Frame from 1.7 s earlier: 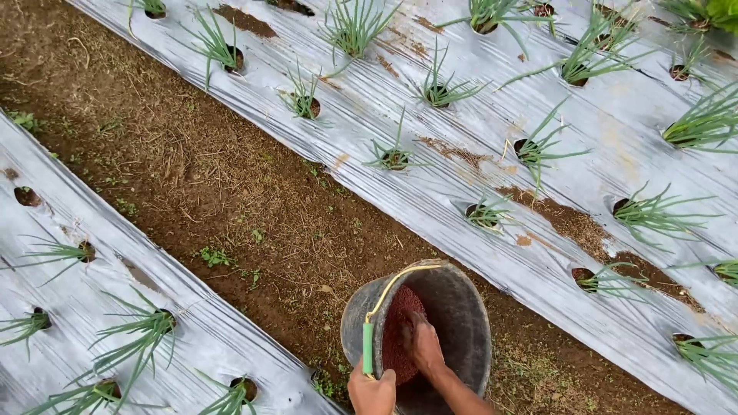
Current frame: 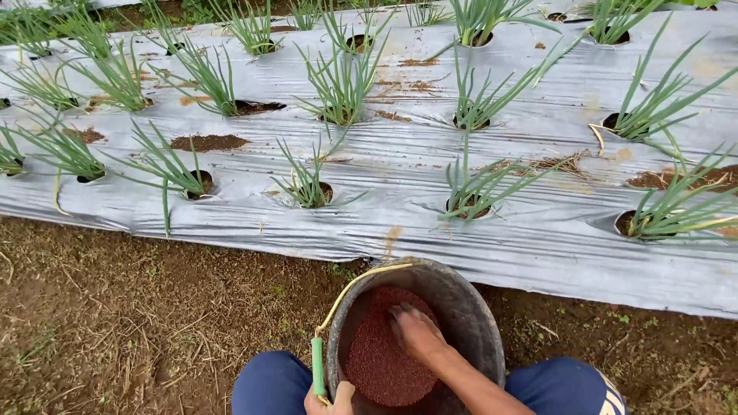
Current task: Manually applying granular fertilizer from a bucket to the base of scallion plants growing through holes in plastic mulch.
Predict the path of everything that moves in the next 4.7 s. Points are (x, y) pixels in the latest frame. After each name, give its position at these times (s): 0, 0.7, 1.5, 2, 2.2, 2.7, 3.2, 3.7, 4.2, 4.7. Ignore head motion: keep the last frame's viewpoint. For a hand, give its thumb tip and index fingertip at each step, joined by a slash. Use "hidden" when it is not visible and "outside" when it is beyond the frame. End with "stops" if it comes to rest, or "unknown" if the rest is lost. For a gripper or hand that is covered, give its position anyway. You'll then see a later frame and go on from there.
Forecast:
black bucket with green-grip handle: (415, 344) (422, 343) (431, 345) (428, 348) (429, 349) (428, 352) (427, 354) (427, 355) (421, 346) (421, 346)
handful of red fertilizer granules: hidden hidden hidden hidden hidden hidden (423, 319) (427, 316) (426, 316) (440, 288)
left hand: (345, 381)/(338, 385) (357, 384)/(354, 381) (373, 389)/(369, 386) (371, 388)/(364, 376) (371, 388)/(364, 374) (370, 389)/(364, 377) (369, 390)/(358, 379) (368, 395)/(348, 386) (378, 410)/(341, 377) (442, 351)/(433, 303)
right hand: (394, 318)/(387, 305) (415, 317)/(409, 301) (415, 319)/(413, 303) (421, 310)/(424, 315) (410, 316)/(416, 299) (417, 322)/(410, 322) (419, 312)/(411, 310) (422, 307)/(414, 305) (425, 303)/(414, 303) (449, 281)/(437, 273)

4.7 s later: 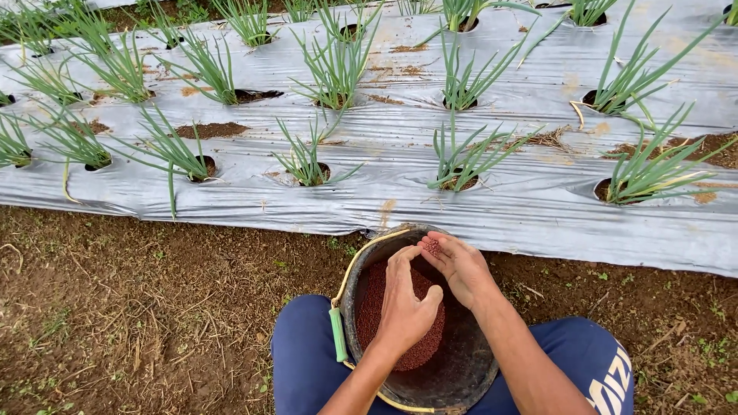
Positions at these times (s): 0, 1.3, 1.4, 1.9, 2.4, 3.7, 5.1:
handful of red fertilizer granules: (432, 247) hidden hidden (469, 179) stops
left hand: (433, 292)/(425, 252) (449, 271)/(446, 243) (450, 271)/(447, 242) (434, 253)/(434, 224) (378, 255)/(376, 236) (394, 324)/(398, 278) (406, 327)/(390, 286)
right hand: (441, 241)/(430, 236) (476, 185)/(478, 183) (481, 185)/(479, 182) (485, 209)/(479, 207) (406, 308)/(400, 275) (409, 313)/(404, 280) (413, 305)/(404, 276)

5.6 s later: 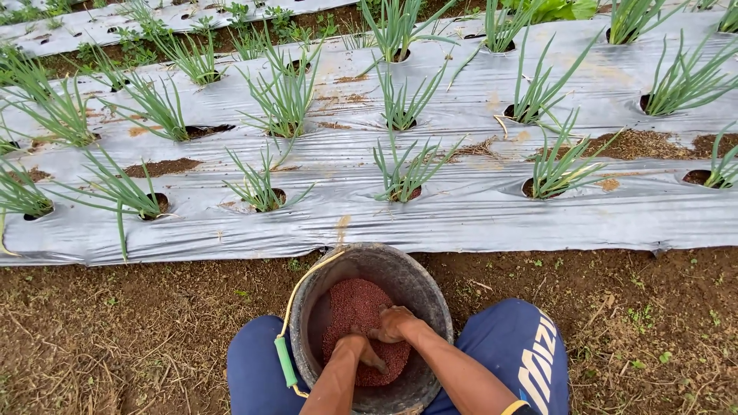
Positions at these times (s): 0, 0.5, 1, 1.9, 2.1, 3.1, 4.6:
left hand: (388, 364)/(354, 325) (378, 367)/(352, 330) (356, 402)/(339, 364) (370, 355)/(365, 324) (372, 346)/(366, 319) (386, 357)/(364, 315) (375, 334)/(362, 302)
right hand: (366, 332)/(381, 309) (368, 342)/(382, 322) (370, 343)/(382, 324) (380, 334)/(377, 310) (376, 333)/(375, 307) (384, 333)/(371, 305) (374, 321)/(367, 295)

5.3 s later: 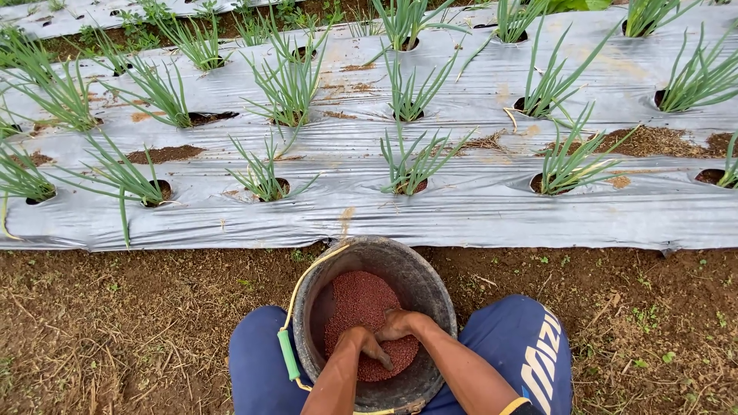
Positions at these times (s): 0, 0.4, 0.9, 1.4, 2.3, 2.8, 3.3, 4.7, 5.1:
left hand: (394, 369)/(369, 349) (392, 371)/(372, 348) (389, 364)/(377, 346) (382, 357)/(378, 352) (386, 309)/(370, 285) (381, 306)/(363, 278) (363, 281)/(371, 259) (301, 212)/(278, 192) (304, 218)/(298, 204)
right hand: (371, 341)/(384, 312) (379, 344)/(384, 315) (385, 340)/(382, 311) (388, 335)/(380, 308) (387, 284)/(380, 271) (384, 290)/(386, 299) (381, 297)/(376, 296) (306, 175)/(303, 179) (355, 219)/(347, 232)

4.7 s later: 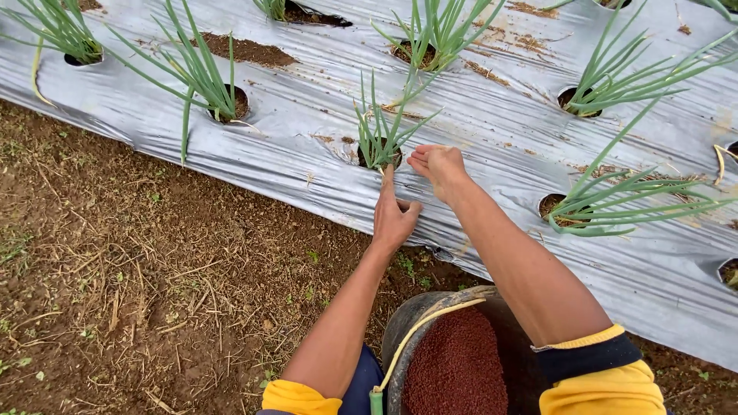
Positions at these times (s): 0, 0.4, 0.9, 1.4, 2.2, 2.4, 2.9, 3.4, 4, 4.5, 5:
left hand: (418, 205)/(392, 164) (420, 213)/(414, 189) (478, 276)/(477, 262) (477, 273)/(474, 262) (477, 270)/(475, 259) (476, 270)/(474, 259) (477, 272)/(475, 260) (476, 276)/(474, 261) (457, 374)/(474, 338) (460, 407)/(451, 330) outside/(451, 353)
right hand: (427, 148)/(419, 150) (526, 269)/(502, 279) (470, 348)/(471, 319) (489, 359)/(478, 325) (488, 347)/(472, 326) (480, 349)/(468, 316) (457, 368)/(468, 325) (456, 372)/(456, 328) (441, 366)/(446, 344) (458, 354)/(462, 327) (458, 409)/(463, 350)

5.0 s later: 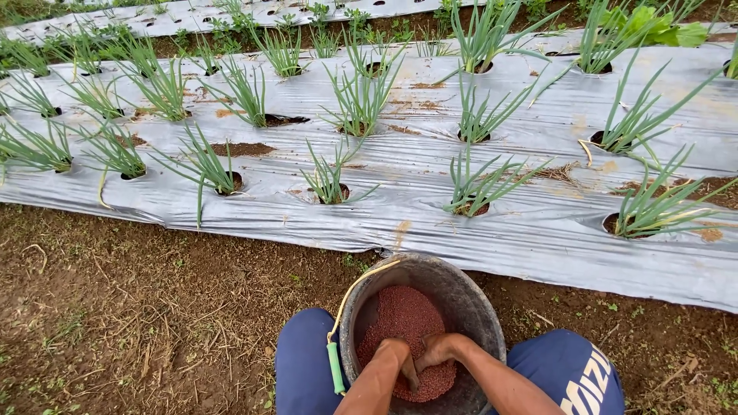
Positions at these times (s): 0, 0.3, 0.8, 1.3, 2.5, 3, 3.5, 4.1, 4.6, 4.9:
left hand: (416, 385)/(399, 329) (410, 387)/(393, 332) (415, 391)/(396, 344) (420, 372)/(404, 337) (419, 392)/(397, 364) (421, 394)/(398, 367) (419, 394)/(399, 367) (421, 394)/(401, 376) (418, 387)/(403, 368) (414, 378)/(405, 363)
right hand: (412, 375)/(422, 337) (412, 378)/(418, 339) (411, 378)/(416, 337) (422, 346)/(410, 315) (412, 362)/(421, 334) (403, 365)/(418, 334) (405, 368)/(415, 333) (409, 369)/(417, 332) (416, 366)/(416, 328) (424, 362)/(414, 325)

